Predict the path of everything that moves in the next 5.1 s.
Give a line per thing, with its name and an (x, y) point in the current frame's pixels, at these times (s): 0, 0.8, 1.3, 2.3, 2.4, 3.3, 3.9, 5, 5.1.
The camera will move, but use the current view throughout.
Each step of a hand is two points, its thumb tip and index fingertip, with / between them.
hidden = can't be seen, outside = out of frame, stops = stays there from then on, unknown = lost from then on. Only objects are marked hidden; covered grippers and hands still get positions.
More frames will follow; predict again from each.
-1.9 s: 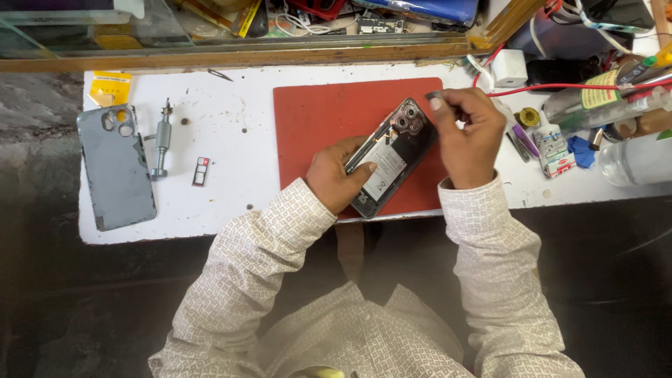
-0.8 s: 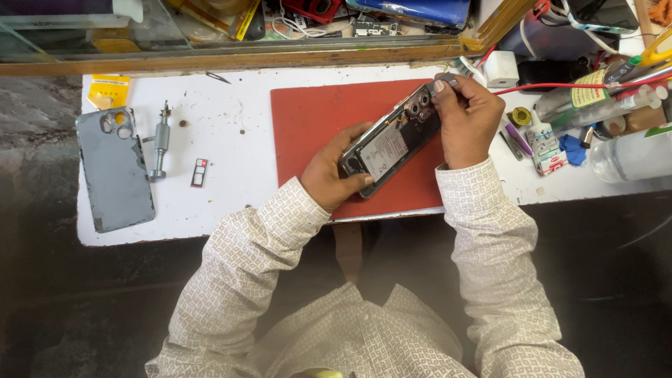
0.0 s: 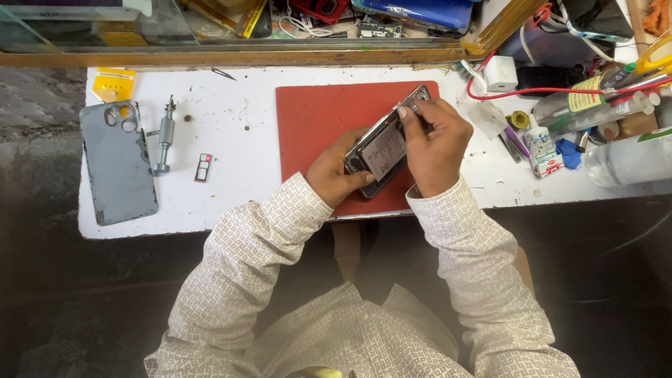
small metal razor blade: (408, 104) (347, 157) (395, 137) (477, 102) (478, 103) (479, 111) (478, 109) (475, 107) (470, 98)
left hand: (371, 178)/(377, 134) (364, 166)/(367, 125) (374, 173)/(366, 124) (368, 149)/(374, 133) (369, 136)/(376, 126) (417, 106)/(393, 125) (398, 113)/(403, 114) (394, 124)/(400, 116) (387, 124)/(393, 115)
right hand: (402, 109)/(405, 103) (349, 166)/(347, 152) (369, 166)/(363, 155) (464, 103)/(463, 102) (466, 104)/(465, 103) (464, 110)/(465, 106) (466, 107)/(466, 102) stops

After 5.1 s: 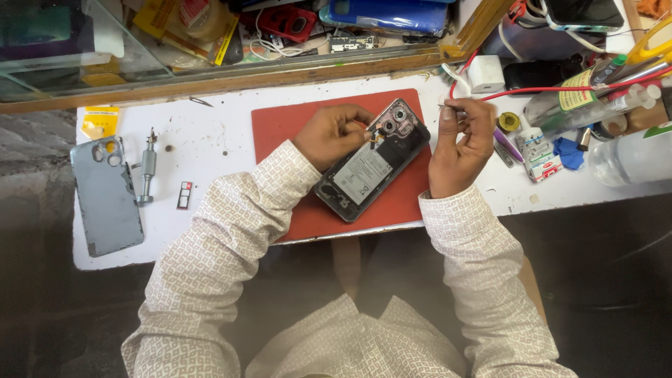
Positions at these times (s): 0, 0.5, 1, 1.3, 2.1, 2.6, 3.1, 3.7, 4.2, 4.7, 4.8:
smartphone with exposed battery: (373, 161) (371, 165) (371, 166) (371, 166) (371, 166) (372, 166) (372, 166) (373, 165) (372, 166) (388, 132) (385, 128)
small metal razor blade: (446, 106) (398, 124) (384, 126) (378, 130) (386, 122) (384, 123) (390, 117) (396, 109) (395, 109) (439, 100) (433, 98)
left hand: (366, 137)/(374, 126) (373, 153)/(379, 127) (373, 155)/(380, 129) (374, 153)/(385, 129) (376, 153)/(386, 127) (373, 154)/(383, 128) (375, 152)/(384, 127) (374, 152)/(383, 128) (375, 154)/(383, 128) (375, 134)/(369, 104) (373, 135)/(362, 102)
right hand: (444, 110)/(445, 107) (402, 132)/(405, 114) (392, 131)/(396, 123) (388, 137)/(388, 127) (390, 133)/(388, 121) (389, 134)/(386, 123) (389, 135)/(385, 126) (403, 117)/(402, 107) (403, 115)/(402, 103) (452, 99)/(456, 95) (444, 100)/(445, 96)

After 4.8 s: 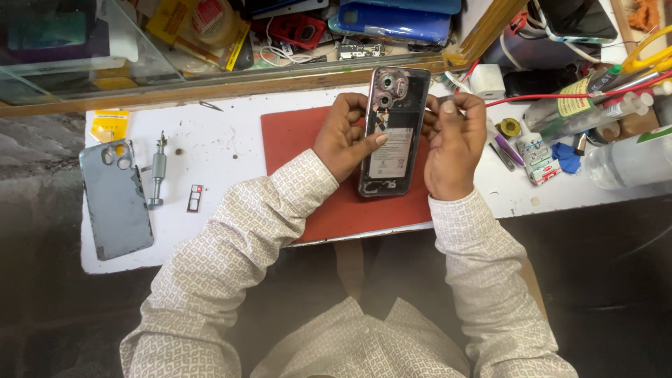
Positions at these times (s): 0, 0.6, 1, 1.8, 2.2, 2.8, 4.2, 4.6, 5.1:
smartphone with exposed battery: (393, 132) (362, 140) (361, 141) (360, 143) (334, 130) (360, 148) (363, 149) stops
small metal razor blade: (439, 104) (403, 90) (373, 78) (366, 80) (325, 107) hidden hidden hidden (376, 98)
left hand: (381, 139)/(370, 108) (306, 82)/(357, 76) (307, 84)/(361, 73) (315, 92)/(359, 77) (314, 89)/(361, 75) (315, 88)/(364, 74) (303, 90)/(366, 82) (298, 93)/(364, 84) (323, 96)/(366, 86)
right hand: (450, 106)/(451, 102) (375, 97)/(376, 92) (372, 86)/(379, 77) (367, 88)/(370, 79) (335, 115)/(332, 103) (347, 122)/(346, 111) (355, 104)/(345, 96) (371, 88)/(357, 78) (385, 105)/(381, 97)

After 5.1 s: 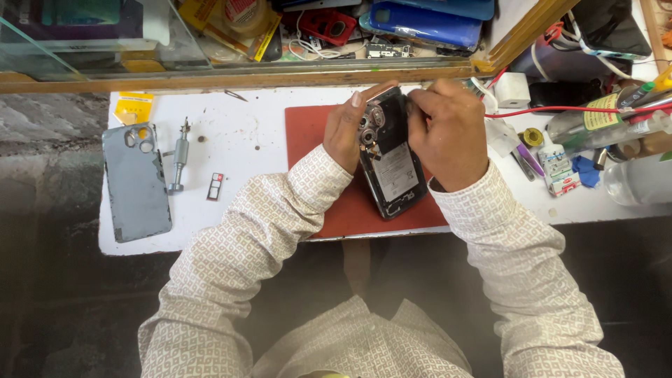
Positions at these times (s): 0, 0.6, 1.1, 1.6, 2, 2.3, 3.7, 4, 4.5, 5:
smartphone with exposed battery: (391, 152) (396, 134) (396, 161) (384, 164) (417, 163) (380, 166) (397, 168) (406, 154) (396, 168) (396, 166)
small metal razor blade: (406, 99) (446, 127) (438, 115) (387, 139) hidden hidden (420, 138) (366, 155) (426, 132) (444, 125)
left hand: (355, 93)/(395, 86) (343, 84)/(368, 99) (357, 156)/(364, 149) (355, 161)/(363, 157) (353, 161)/(359, 157) (354, 164)/(361, 158) (370, 182)/(366, 170) stops
right hand: (415, 106)/(412, 98) (448, 132)/(447, 132) (436, 119)/(436, 118) (395, 142)/(390, 132) (357, 148)/(351, 139) (387, 145)/(380, 137) (421, 148)/(424, 138) (370, 166)/(372, 153) (431, 135)/(435, 129) (450, 128)/(456, 123)

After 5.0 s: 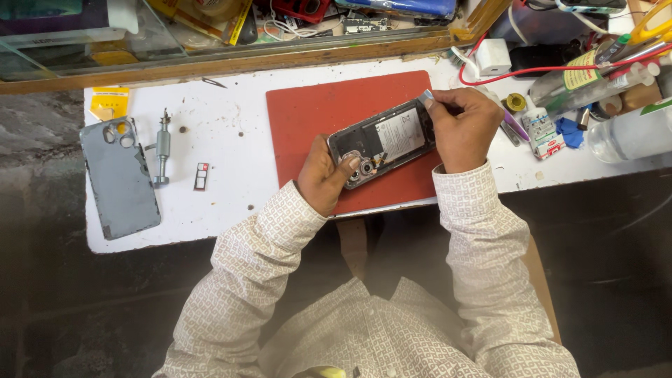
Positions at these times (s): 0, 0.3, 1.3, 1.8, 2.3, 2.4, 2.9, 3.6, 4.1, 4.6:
smartphone with exposed battery: (382, 142) (383, 142) (368, 144) (381, 142) (396, 124) (369, 143) (398, 125) (382, 125) (383, 140) (383, 140)
small metal razor blade: (426, 97) (420, 99) (423, 96) (425, 95) (337, 131) (378, 114) (340, 132) (364, 126) (427, 111) (457, 104)
left hand: (355, 158)/(349, 148) (354, 159)/(349, 150) (352, 159)/(346, 149) (353, 158)/(349, 145) (341, 156)/(340, 148) (351, 159)/(346, 147) (346, 155)/(345, 147) (352, 156)/(348, 143) (352, 156)/(348, 144) (348, 152)/(349, 134)
right hand: (433, 100)/(438, 93) (421, 105)/(422, 96) (378, 127)/(374, 118) (432, 93)/(433, 89) (345, 140)/(344, 135) (380, 115)/(384, 119) (351, 141)/(351, 133) (365, 131)/(364, 127) (429, 127)/(434, 115) (462, 113)/(466, 104)

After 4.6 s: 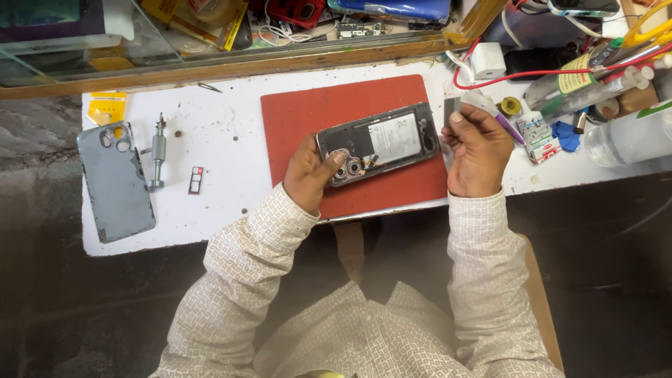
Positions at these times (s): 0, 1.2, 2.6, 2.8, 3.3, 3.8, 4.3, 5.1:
smartphone with exposed battery: (377, 144) (372, 147) (373, 149) (374, 144) (388, 127) (379, 132) stops
small metal razor blade: (452, 108) (445, 119) (438, 120) (453, 116) (442, 119) (442, 122) (417, 102) (390, 67)
left hand: (342, 156)/(343, 138) (331, 152)/(327, 127) (398, 115)/(378, 122) (413, 102)/(398, 107) (356, 62)/(356, 77) (320, 58)/(392, 61) (325, 63)/(387, 62) (321, 64)/(384, 62)
right hand: (456, 117)/(460, 108) (449, 121)/(451, 119) (442, 124)/(442, 120) (453, 120)/(453, 115) (445, 122)/(443, 118) (445, 127)/(449, 122) (416, 116)/(422, 98) (394, 74)/(396, 63)

